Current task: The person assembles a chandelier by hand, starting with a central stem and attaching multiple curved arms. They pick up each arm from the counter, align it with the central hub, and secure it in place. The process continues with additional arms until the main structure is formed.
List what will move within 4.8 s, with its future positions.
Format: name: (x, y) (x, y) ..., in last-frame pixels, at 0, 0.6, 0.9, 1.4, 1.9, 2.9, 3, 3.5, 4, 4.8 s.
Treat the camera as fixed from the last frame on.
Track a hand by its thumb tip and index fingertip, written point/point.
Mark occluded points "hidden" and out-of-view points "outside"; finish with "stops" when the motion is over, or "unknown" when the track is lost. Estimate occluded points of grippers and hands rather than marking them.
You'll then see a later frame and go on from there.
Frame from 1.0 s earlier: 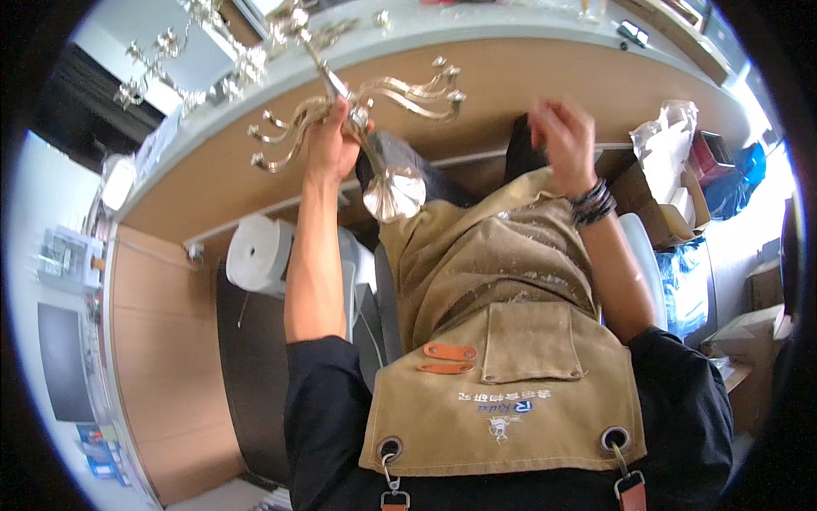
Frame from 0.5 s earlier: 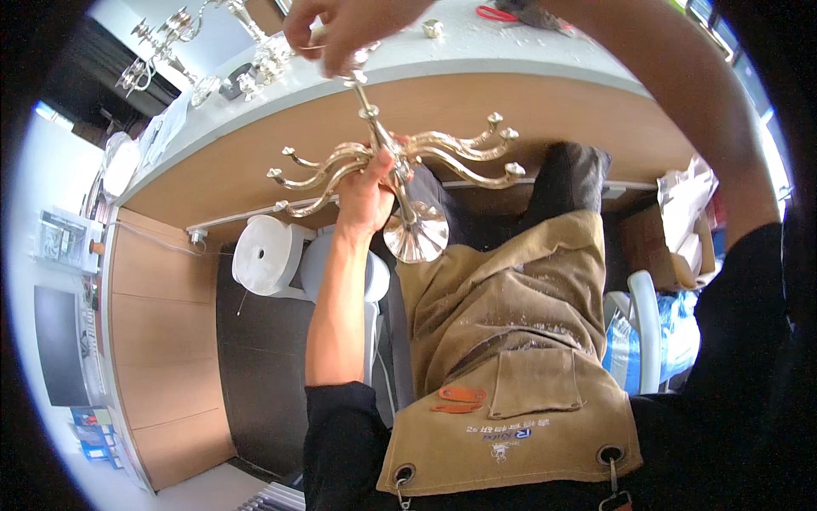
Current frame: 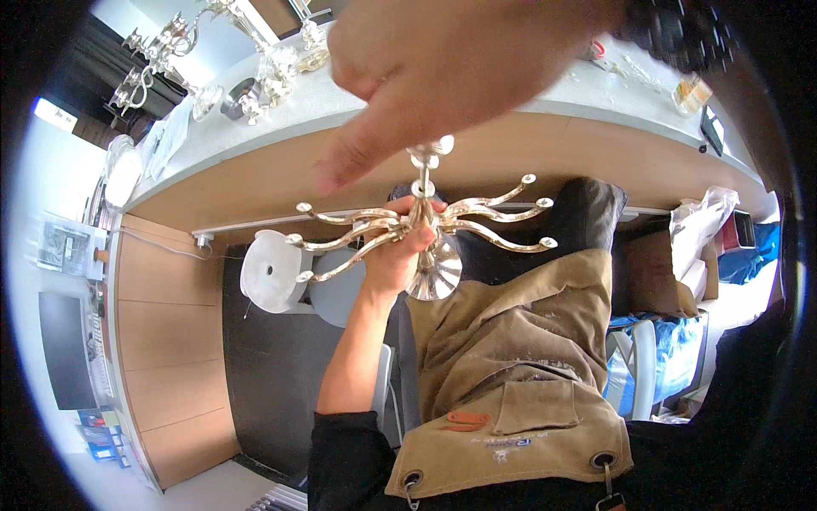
silver six-armed candelabra body: (425, 225) (420, 225) (415, 228) (414, 233) (420, 236) (397, 219) (400, 215) (400, 223) (416, 225) (424, 219)
thin rod with ornate silver finial: (429, 148) (353, 121) (420, 60) outside (503, 43) hidden hidden hidden (513, 51) (513, 51)
flared silver stem tube: (423, 202) (408, 209) (391, 209) (403, 218) (410, 235) (355, 187) (372, 193) (394, 184) (484, 48) (465, 64)
small embossed silver cup: (460, 56) (460, 56) (460, 56) (460, 56) (460, 56) (460, 56) (460, 56) (460, 56) (453, 90) (437, 173)
left hand: (425, 233)/(425, 201) (421, 236)/(412, 202) (413, 239)/(403, 204) (417, 241)/(416, 215) (424, 251)/(422, 224) (380, 230)/(387, 195) (357, 223)/(373, 189) (408, 230)/(405, 197) (427, 244)/(413, 205) (436, 231)/(438, 207)
right hand: (363, 76)/(381, 57) (384, 34)/(386, 29) (387, 26)/(383, 23) outside (497, 55)/(485, 33) (453, 170)/(441, 150) (451, 178)/(438, 165) (390, 207)/(395, 185) (465, 62)/(482, 54) (434, 187)/(413, 162)

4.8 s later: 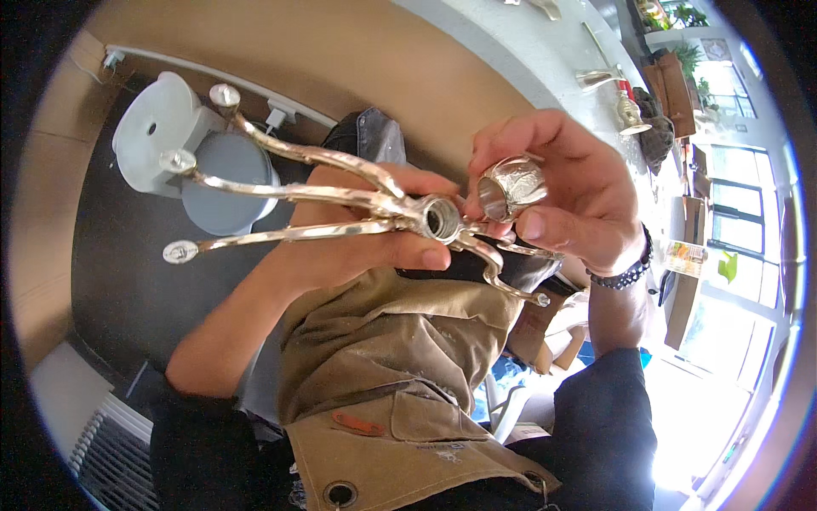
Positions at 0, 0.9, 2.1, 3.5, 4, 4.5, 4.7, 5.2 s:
silver six-armed candelabra body: (428, 217) (419, 205) (399, 224) (389, 233) (388, 226) (388, 220) (397, 220) (398, 222)
flared silver stem tube: (597, 78) (597, 78) (597, 78) (560, 228) (522, 207) (512, 230) stops
small embossed silver cup: (513, 188) (475, 212) (443, 234) (424, 246) (423, 240) (425, 232) (434, 231) (431, 231)
left hand: (452, 265)/(445, 203) (447, 259)/(457, 189) (433, 293)/(442, 216) (420, 307)/(435, 215) (436, 286)/(438, 218) (436, 280)/(455, 198) (435, 273)/(445, 211) (431, 274)/(438, 205)
right hand: (526, 231)/(494, 144) (471, 262)/(464, 189) (471, 294)/(478, 166) (537, 243)/(578, 183) (526, 245)/(563, 174) (492, 263)/(505, 170) (480, 271)/(498, 163) (451, 266)/(460, 164)

